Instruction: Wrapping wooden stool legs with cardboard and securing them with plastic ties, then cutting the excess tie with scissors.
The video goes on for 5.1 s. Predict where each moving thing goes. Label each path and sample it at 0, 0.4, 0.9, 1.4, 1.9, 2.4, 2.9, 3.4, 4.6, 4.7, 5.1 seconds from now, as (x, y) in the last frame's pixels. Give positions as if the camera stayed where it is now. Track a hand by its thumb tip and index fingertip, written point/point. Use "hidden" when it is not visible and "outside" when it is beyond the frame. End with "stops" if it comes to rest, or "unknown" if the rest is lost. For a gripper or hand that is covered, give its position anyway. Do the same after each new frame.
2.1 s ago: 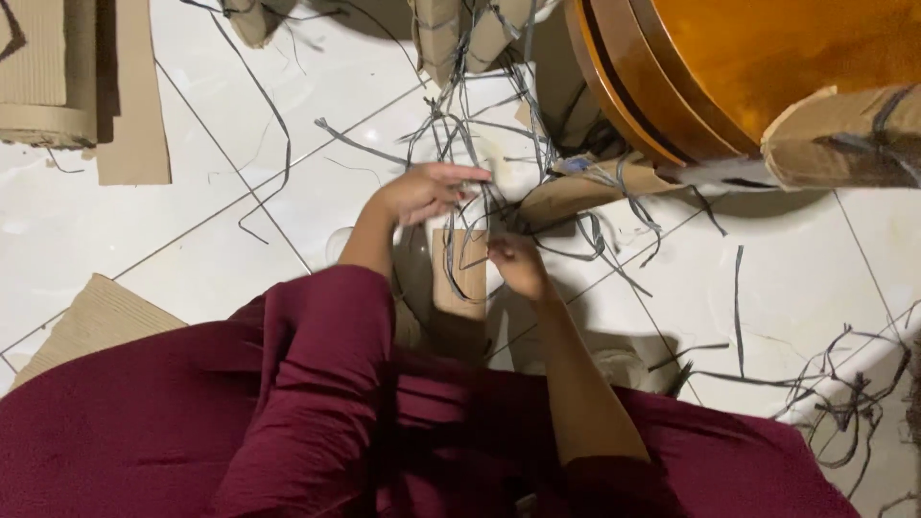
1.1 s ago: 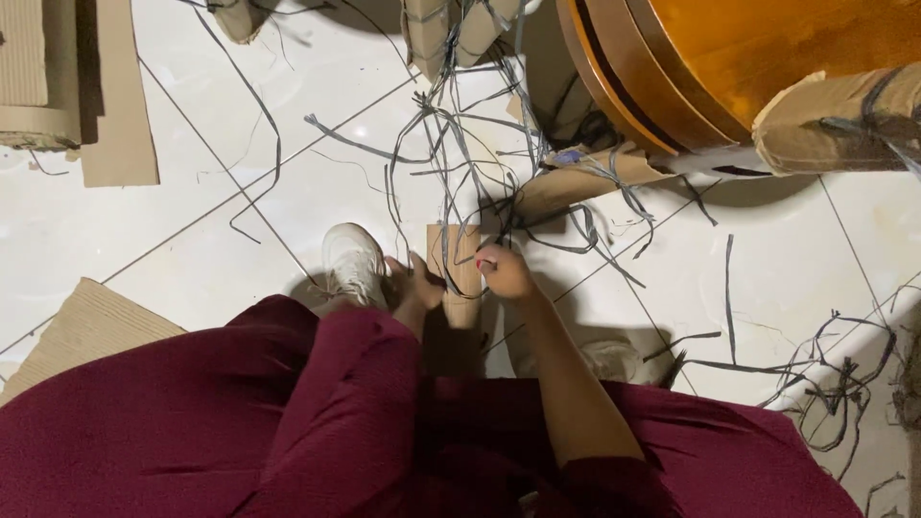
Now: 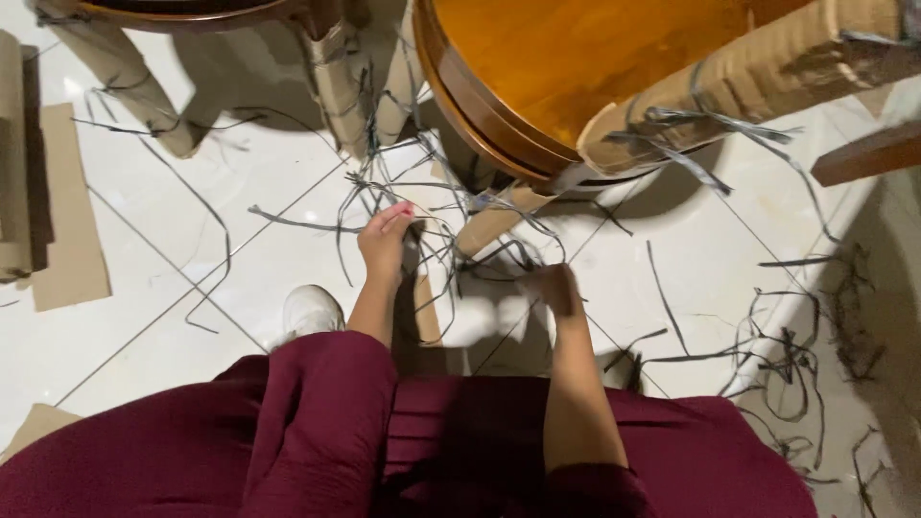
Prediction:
short grey plastic tie: (468, 230) (499, 235) (497, 232) (492, 237) (493, 238) (497, 260) (489, 261) (490, 248) (473, 254) (478, 251) (465, 246)
left hand: (407, 214)/(403, 200) (459, 239)/(451, 202) (470, 224)/(472, 225) (473, 229)/(477, 223) (475, 243)/(469, 243) (495, 253)/(498, 257) (485, 257)/(497, 256) (489, 247)/(488, 240) (473, 254)/(478, 257) (474, 251)/(478, 256) (456, 246)/(467, 253)
right hand: (517, 272)/(527, 282) (550, 262)/(550, 263) (516, 251)/(513, 252) (496, 243)/(496, 246) (507, 249)/(505, 257) (490, 263)/(488, 265) (490, 261)/(489, 255) (484, 257)/(482, 257) (490, 253)/(488, 253) (488, 251)/(486, 250) (475, 250)/(476, 247)

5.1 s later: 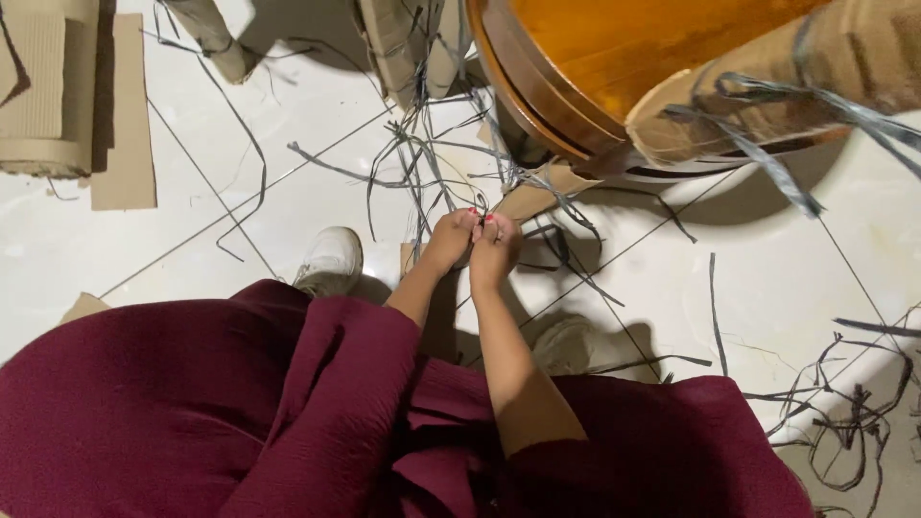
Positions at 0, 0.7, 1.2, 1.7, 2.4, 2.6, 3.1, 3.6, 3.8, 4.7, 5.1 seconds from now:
short grey plastic tie: (481, 216) (481, 212) (483, 227) (490, 240) (501, 238) (503, 233) (504, 227) (502, 230) (502, 225) stops
left hand: (473, 215)/(484, 224) (464, 202)/(472, 201) (468, 188)/(474, 192) (455, 172)/(466, 180) (488, 224)/(489, 220) (498, 215)/(498, 221) (497, 217)/(498, 208) (501, 216)/(500, 210) (499, 222)/(499, 212) (498, 216)/(495, 218) (496, 219)/(493, 220)
right hand: (490, 223)/(492, 219) (489, 227)/(493, 228) (485, 233)/(487, 237) (524, 229)/(524, 233) (522, 238)/(517, 237) (518, 237)/(517, 238) (504, 233)/(506, 240) (506, 231)/(506, 229) (503, 228)/(512, 218) (500, 225)/(504, 221) (504, 220)/(508, 214)

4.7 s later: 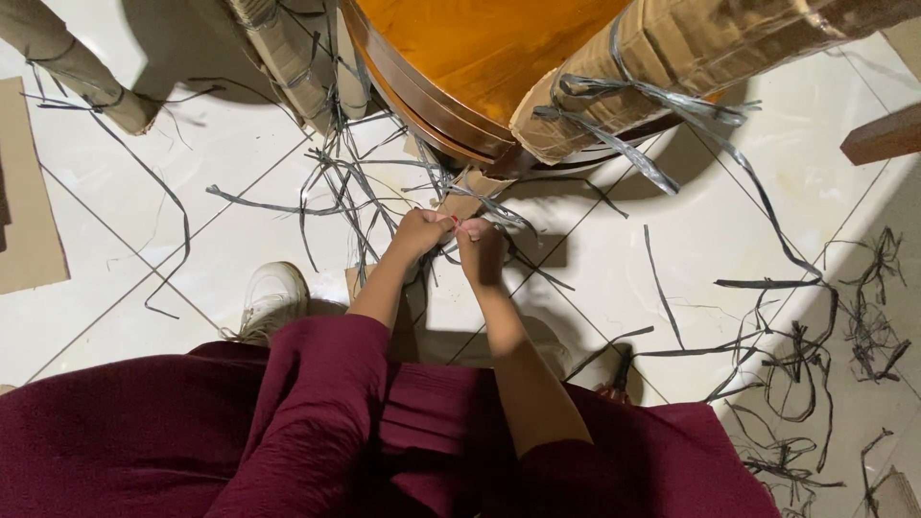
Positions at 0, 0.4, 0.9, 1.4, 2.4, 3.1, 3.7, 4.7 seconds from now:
long grey plastic tie: hidden hidden hidden hidden hidden (387, 206) (543, 143) (526, 249)
short grey plastic tie: (455, 226) (453, 228) (460, 229) (457, 228) (427, 242) (432, 245) stops
left hand: (453, 224)/(451, 226) (451, 227)/(449, 228) (448, 229)/(450, 223) (449, 229)/(451, 229) (376, 228)/(376, 216) (358, 187)/(370, 158) (385, 256)/(400, 251) (398, 219)/(406, 223)
right hand: (457, 232)/(460, 228) (459, 226)/(462, 219) (466, 230)/(473, 226) (462, 226)/(465, 225) (452, 275)/(453, 272) (421, 229)/(424, 233) (529, 197)/(517, 219) (641, 181)/(620, 194)

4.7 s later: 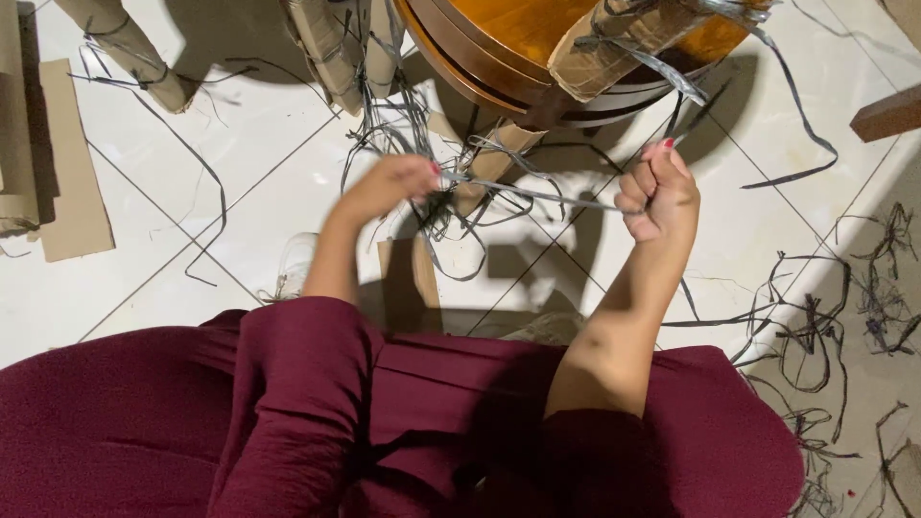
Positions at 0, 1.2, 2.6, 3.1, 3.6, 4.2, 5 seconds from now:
long grey plastic tie: (554, 197) (261, 142) outside stops
folded bunch of grey plastic ties: hidden hidden (423, 229) (492, 175) (458, 198) (304, 174) (372, 251)
left hand: (433, 177)/(439, 181) (163, 67)/(154, 37) (413, 215)/(404, 208) (442, 199)/(446, 201) (404, 203)/(396, 210) (169, 84)/(209, 115) (358, 229)/(372, 203)
right hand: (663, 140)/(642, 152) (476, 212)/(454, 211) (441, 243)/(464, 233) (565, 157)/(558, 159) (565, 268)/(615, 153) (433, 241)/(398, 216) (364, 207)/(353, 208)

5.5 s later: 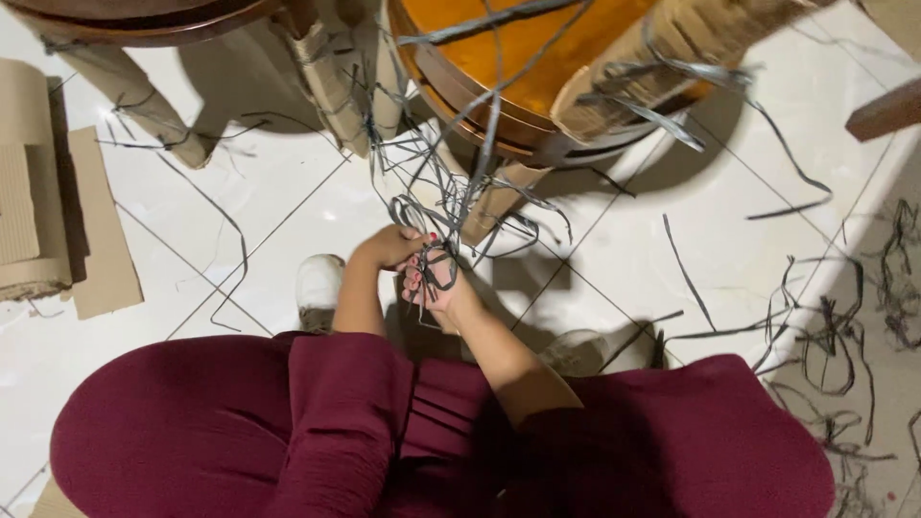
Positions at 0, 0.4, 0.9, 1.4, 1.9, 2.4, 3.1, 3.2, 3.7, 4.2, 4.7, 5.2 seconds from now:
black-handled scissors: hidden hidden hidden hidden (488, 249) (467, 233) (463, 224) (460, 232) (448, 236) (443, 242) (463, 242) (409, 259)
folded bunch of grey plastic ties: (427, 259) (416, 243) (407, 238) (407, 227) (406, 236) (393, 250) (383, 234) (382, 233) (371, 211) (367, 210) (355, 191) (315, 193)
left hand: (428, 244)/(422, 250) (406, 230)/(408, 243) (401, 225)/(405, 244) (398, 212)/(406, 231) (388, 203)/(399, 225) (373, 214)/(386, 238) (383, 218)/(388, 229) (385, 217)/(390, 227) (372, 212)/(374, 195) (366, 197)/(370, 192) (345, 177)/(344, 171) (328, 180)/(325, 179)
right hand: (422, 252)/(408, 264) (426, 258)/(422, 271) (471, 196)/(485, 182) (485, 207)/(512, 185) (447, 243)/(459, 240) (426, 252)/(442, 258) (487, 226)/(491, 218) (486, 218)/(490, 212) (474, 227)/(477, 227) (465, 230)/(467, 235) (484, 264)/(490, 259) (424, 281)/(443, 288)

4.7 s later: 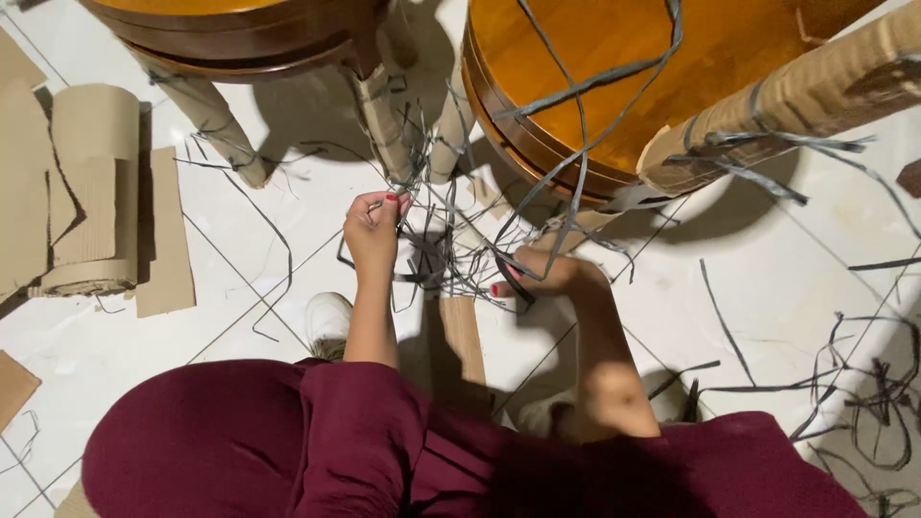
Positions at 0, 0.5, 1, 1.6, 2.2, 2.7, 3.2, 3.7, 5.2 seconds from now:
black-handled scissors: (497, 263) (447, 271) (441, 264) (445, 264) (454, 322) (426, 345) stops
folded bunch of grey plastic ties: (399, 209) (360, 211) (351, 194) (361, 192) (367, 183) (433, 267) (420, 262) (489, 233) (629, 22)
left hand: (390, 195)/(390, 190) (376, 197)/(373, 196) (384, 200)/(386, 201) (398, 206)/(397, 207) (388, 192)/(396, 196) (415, 217)/(438, 228) (370, 197)/(400, 206) (451, 259)/(457, 264) (374, 192)/(348, 138)
right hand: (515, 286)/(520, 282) (456, 297)/(474, 306) (441, 262)/(451, 292) (446, 261)/(456, 295) (454, 342)/(468, 336) (481, 281)/(493, 252) (442, 281)/(435, 285) (502, 226)/(485, 250) (450, 232)/(439, 209)

